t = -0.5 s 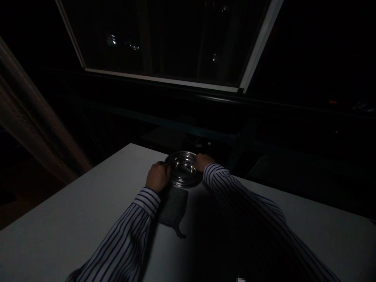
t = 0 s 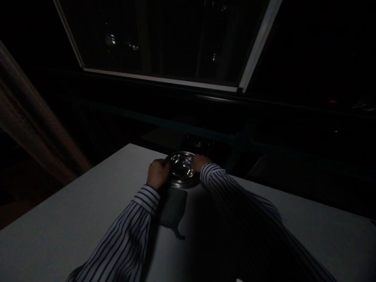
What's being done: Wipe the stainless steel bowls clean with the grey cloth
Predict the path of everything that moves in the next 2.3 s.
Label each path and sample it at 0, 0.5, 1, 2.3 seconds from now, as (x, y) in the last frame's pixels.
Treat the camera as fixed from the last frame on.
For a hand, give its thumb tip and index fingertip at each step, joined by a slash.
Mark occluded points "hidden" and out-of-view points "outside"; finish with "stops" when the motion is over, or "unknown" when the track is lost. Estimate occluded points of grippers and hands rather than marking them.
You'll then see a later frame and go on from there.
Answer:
small stainless steel bowl: (182, 166) (182, 163) (185, 156) (238, 191)
left hand: (169, 163)/(171, 166) (170, 160)/(171, 159) (171, 156)/(170, 155) (219, 186)/(220, 177)
right hand: (192, 166)/(191, 164) (195, 155)/(193, 158) (202, 145)/(196, 144) (271, 184)/(259, 178)

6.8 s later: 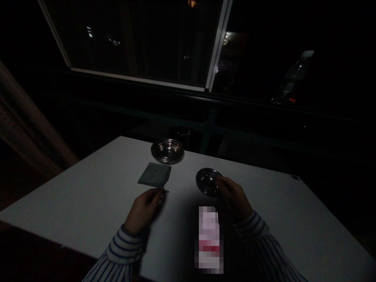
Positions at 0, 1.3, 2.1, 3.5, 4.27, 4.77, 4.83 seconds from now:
grey cloth: (155, 175) (157, 177) (156, 180) (190, 184) (218, 185) (233, 187) (233, 188)
left hand: (162, 192)/(163, 191) (144, 178)/(144, 181) (140, 177)/(144, 178) (175, 174)/(178, 174) (206, 174)/(209, 173) (226, 172)/(226, 171) (227, 172)/(227, 172)
right hand: (217, 183)/(213, 179) (170, 171)/(169, 170) (169, 174)/(169, 174) (203, 164)/(199, 167) (234, 188)/(228, 181) (246, 190)/(236, 179) (245, 192)/(237, 177)

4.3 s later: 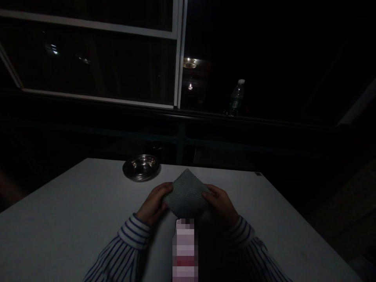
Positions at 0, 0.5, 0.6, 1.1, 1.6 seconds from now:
grey cloth: (187, 194) (200, 194) (200, 195) (207, 190) (218, 192)
left hand: (175, 185)/(179, 185) (193, 181)/(195, 180) (193, 181)/(195, 180) (179, 182)/(179, 183) (179, 194)/(179, 193)
right hand: (201, 194)/(197, 189) (209, 194)/(204, 185) (209, 196)/(204, 184) (212, 201)/(212, 190) (219, 206)/(223, 191)

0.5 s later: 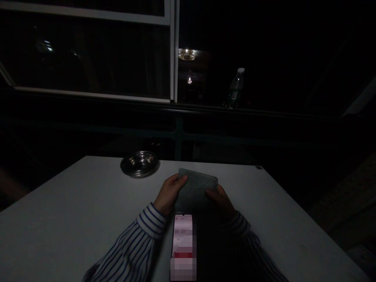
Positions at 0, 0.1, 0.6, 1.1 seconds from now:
grey cloth: (196, 190) (197, 190) (205, 185) (216, 187)
left hand: (189, 176)/(192, 175) (190, 176)/(192, 176) (176, 178)/(177, 178) (177, 190)/(177, 189)
right hand: (206, 189)/(201, 180) (206, 191)/(201, 179) (210, 196)/(210, 185) (217, 201)/(222, 185)

